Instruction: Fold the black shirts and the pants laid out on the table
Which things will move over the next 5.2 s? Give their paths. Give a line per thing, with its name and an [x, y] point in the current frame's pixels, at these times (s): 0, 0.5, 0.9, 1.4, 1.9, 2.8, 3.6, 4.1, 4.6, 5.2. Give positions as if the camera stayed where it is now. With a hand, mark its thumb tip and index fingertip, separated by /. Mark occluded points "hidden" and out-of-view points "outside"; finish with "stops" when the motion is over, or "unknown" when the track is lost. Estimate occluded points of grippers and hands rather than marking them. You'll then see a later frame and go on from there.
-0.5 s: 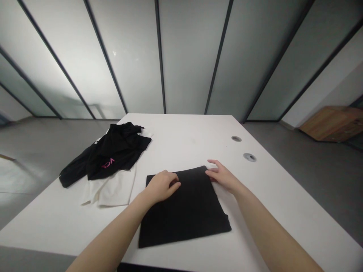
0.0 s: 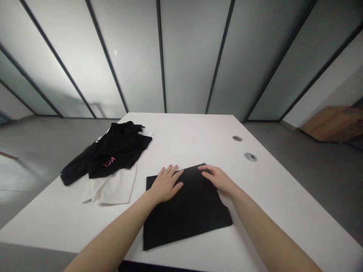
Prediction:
folded plain black garment: [185, 202] [181, 198] [187, 176] [186, 185] [182, 182] [192, 198] [193, 214] [187, 193] [183, 188] [175, 193]
left hand: [182, 184]/[183, 171] [175, 179]/[174, 166] [181, 186]/[181, 172] [191, 216]/[196, 183] [184, 180]/[185, 173] [171, 173]/[171, 165] [165, 177]/[159, 181] [161, 164]/[158, 161] [159, 163]/[156, 157] [153, 168]/[154, 168]
right hand: [200, 174]/[197, 170] [204, 190]/[196, 182] [208, 176]/[204, 158] [205, 182]/[196, 170] [190, 183]/[186, 168] [195, 179]/[194, 169] [210, 185]/[207, 181] [209, 174]/[206, 164] [208, 170]/[204, 170] [198, 180]/[192, 168]

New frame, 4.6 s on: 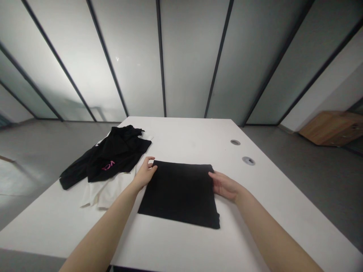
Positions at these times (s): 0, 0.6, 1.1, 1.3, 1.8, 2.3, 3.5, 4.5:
folded plain black garment: [181, 191] [174, 196] [183, 184] [214, 161] [245, 156] [250, 157] stops
left hand: [158, 167]/[155, 160] [152, 171]/[154, 172] [158, 171]/[157, 169] [162, 173]/[162, 170] [162, 176]/[163, 172] [162, 177]/[163, 172] [161, 170]/[162, 169] [125, 154]/[123, 151]
right hand: [206, 174]/[203, 174] [197, 184]/[191, 172] [202, 173]/[197, 168] [225, 165]/[230, 154] [246, 162]/[266, 159] [221, 167]/[224, 162] [204, 180]/[200, 172] [207, 175]/[202, 172]

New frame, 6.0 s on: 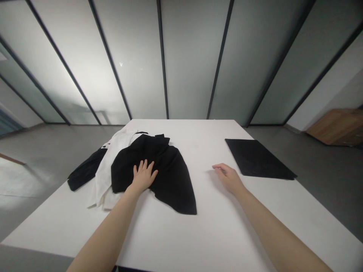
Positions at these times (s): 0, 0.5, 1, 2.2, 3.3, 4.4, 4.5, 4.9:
black T-shirt with pink lettering: [153, 168] [153, 168] [149, 164] [166, 163] [184, 170] [189, 182] [188, 175] [190, 175]
left hand: [156, 170]/[153, 162] [165, 172]/[161, 163] [167, 176]/[169, 173] [151, 158]/[161, 158] [162, 161]/[173, 163] unknown
right hand: [216, 169]/[212, 169] [216, 169]/[212, 169] [215, 169]/[212, 169] [204, 183]/[199, 171] [213, 169]/[209, 165] [221, 165]/[217, 165] [236, 160]/[229, 156] [239, 156]/[229, 155]

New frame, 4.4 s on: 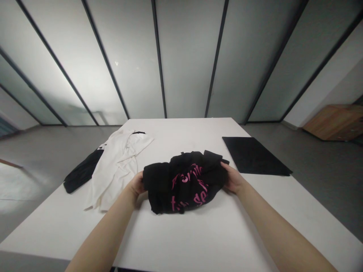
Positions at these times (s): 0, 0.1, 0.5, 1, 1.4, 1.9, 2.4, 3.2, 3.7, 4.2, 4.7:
black T-shirt with pink lettering: [186, 181] [184, 174] [187, 174] [187, 174] [187, 175] [187, 184] [188, 185] [190, 177] [185, 171] [186, 178] [194, 203]
right hand: [218, 163]/[214, 163] [232, 158]/[226, 154] [235, 154]/[226, 153] [225, 162]/[222, 159] [242, 158]/[236, 155] [227, 163]/[229, 157] [223, 171]/[228, 168] [239, 159]/[238, 164] [241, 152]/[239, 148] [212, 169]/[219, 166] [219, 181]/[219, 179]

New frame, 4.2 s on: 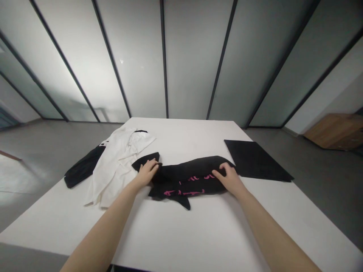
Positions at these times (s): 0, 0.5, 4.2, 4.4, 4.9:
black T-shirt with pink lettering: [187, 178] [196, 204] [197, 230] [192, 195] [195, 189]
left hand: [158, 167]/[158, 166] [171, 187]/[172, 193] [135, 161]/[135, 173] [131, 150]/[135, 151] [167, 172]/[166, 166]
right hand: [214, 171]/[221, 168] [222, 183]/[222, 181] [234, 182]/[233, 189] [247, 156]/[239, 151] [213, 170]/[215, 161]

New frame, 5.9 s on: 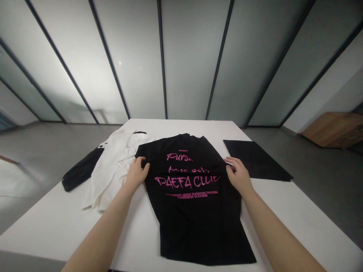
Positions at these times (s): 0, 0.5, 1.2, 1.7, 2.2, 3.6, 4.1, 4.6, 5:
black T-shirt with pink lettering: [192, 187] [194, 192] [192, 191] [192, 193] [180, 166] [181, 169] stops
left hand: [147, 165]/[146, 160] [154, 168]/[152, 175] [148, 155]/[146, 156] [118, 168]/[120, 164] [147, 125]/[142, 115] [137, 178]/[136, 170] [140, 175]/[136, 170] [142, 173]/[138, 171] [141, 187]/[144, 178]
right hand: [226, 167]/[221, 161] [206, 173]/[207, 171] [211, 151]/[208, 149] [252, 163]/[246, 161] unknown

